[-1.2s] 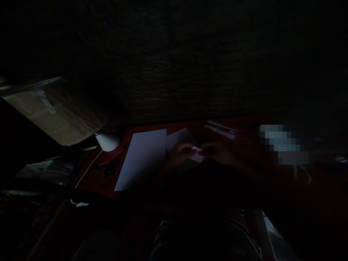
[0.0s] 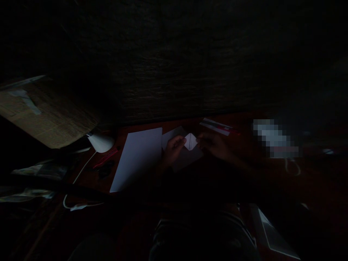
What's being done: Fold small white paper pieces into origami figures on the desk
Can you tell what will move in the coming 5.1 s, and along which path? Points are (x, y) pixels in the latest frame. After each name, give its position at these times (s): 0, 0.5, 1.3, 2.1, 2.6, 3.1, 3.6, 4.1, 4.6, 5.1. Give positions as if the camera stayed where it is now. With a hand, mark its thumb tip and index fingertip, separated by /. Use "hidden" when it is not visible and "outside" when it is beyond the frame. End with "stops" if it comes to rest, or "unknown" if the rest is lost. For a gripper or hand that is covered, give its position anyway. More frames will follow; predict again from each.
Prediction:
small folded white paper: (190, 141) (193, 144) (193, 143) (193, 145) (192, 144) (192, 148) (190, 145) (191, 149) (189, 144) (192, 140)
left hand: (188, 138)/(184, 145) (190, 142)/(185, 147) (191, 144)/(188, 145) (192, 148)/(185, 149) (188, 145)/(182, 144) (194, 146)/(189, 147) (192, 145)/(187, 144) (195, 150)/(190, 147) (191, 143)/(186, 145) (192, 145)/(187, 137)
right hand: (195, 140)/(197, 144) (194, 142)/(197, 145) (194, 144)/(193, 143) (194, 144)/(195, 143) (194, 146)/(193, 144) (191, 152)/(187, 137) (193, 148)/(194, 149) (192, 147)/(192, 146) (193, 147)/(193, 146) (197, 140)/(193, 136)

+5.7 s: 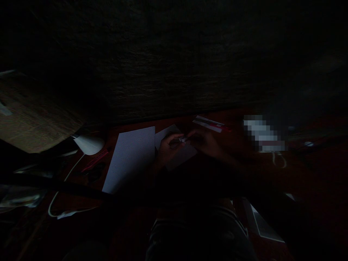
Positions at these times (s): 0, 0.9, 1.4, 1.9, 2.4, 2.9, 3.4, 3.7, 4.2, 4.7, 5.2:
left hand: (185, 143)/(184, 136) (184, 142)/(181, 138) (184, 140)/(177, 139) (188, 147)/(183, 139) (182, 139)/(179, 138) (183, 142)/(180, 140) (184, 143)/(181, 139) (185, 146)/(181, 140) (184, 140)/(177, 136) (187, 143)/(183, 143) (180, 143)/(179, 147)
right hand: (186, 142)/(187, 138) (188, 144)/(185, 138) (188, 142)/(186, 133) (187, 138)/(189, 139) (189, 146)/(186, 140) (187, 142)/(187, 141) (189, 145)/(186, 141) (188, 145)/(186, 141) (187, 154)/(181, 138) (187, 144)/(186, 143) (186, 144)/(187, 140)

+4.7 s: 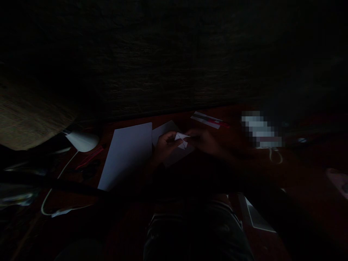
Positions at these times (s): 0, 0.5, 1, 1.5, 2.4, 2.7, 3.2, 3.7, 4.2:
left hand: (184, 140)/(180, 139) (178, 139)/(176, 144) (177, 140)/(178, 139) (178, 137)/(175, 131) (182, 138)/(179, 138) (183, 138)/(178, 135) (181, 136)/(177, 143) (178, 136)/(179, 138) (180, 139)/(179, 134)
right hand: (184, 141)/(183, 140) (183, 141)/(184, 137) (184, 140)/(187, 132) (187, 137)/(187, 137) (184, 141)/(184, 136) (185, 144)/(183, 134) (185, 135)/(187, 137) stops

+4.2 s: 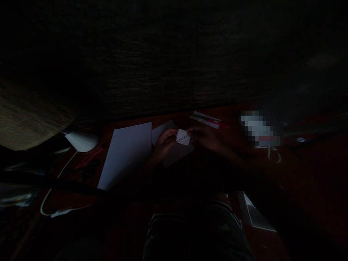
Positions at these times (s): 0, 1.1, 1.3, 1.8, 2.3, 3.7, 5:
right hand: (186, 134)/(186, 135) (185, 139)/(188, 135) (185, 140)/(187, 134) (185, 139)/(186, 136) (184, 140)/(186, 140) (186, 136)/(186, 139) (182, 140)/(184, 142)

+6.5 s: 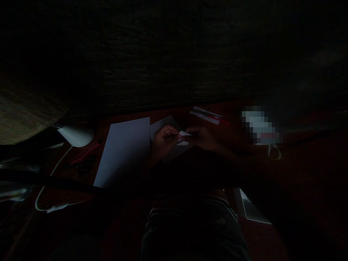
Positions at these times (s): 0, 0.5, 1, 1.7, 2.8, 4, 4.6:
left hand: (182, 135)/(175, 135) (182, 136)/(177, 140) (184, 136)/(177, 141) (187, 140)/(183, 140) (181, 140)/(177, 141) (179, 133)/(178, 131) (182, 135)/(181, 133)
right hand: (181, 138)/(184, 141) (181, 139)/(182, 141) (181, 142)/(180, 142) (182, 134)/(183, 136) (181, 135)/(181, 130) (185, 138)/(179, 135) (182, 134)/(183, 136)

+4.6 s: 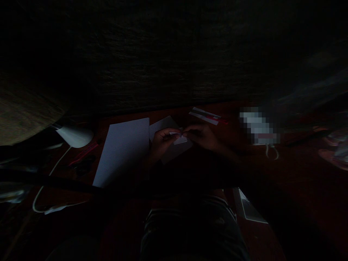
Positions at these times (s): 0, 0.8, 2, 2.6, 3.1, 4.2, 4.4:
left hand: (181, 135)/(180, 133) (179, 132)/(177, 130) (183, 135)/(180, 136) (183, 136)/(173, 132) (185, 138)/(173, 135) (184, 136)/(178, 141) (184, 136)/(178, 141)
right hand: (181, 134)/(182, 137) (187, 132)/(182, 130) (182, 132)/(184, 133) (180, 132)/(187, 127) (179, 134)/(181, 131) (179, 137)/(183, 138) (179, 135)/(183, 137)

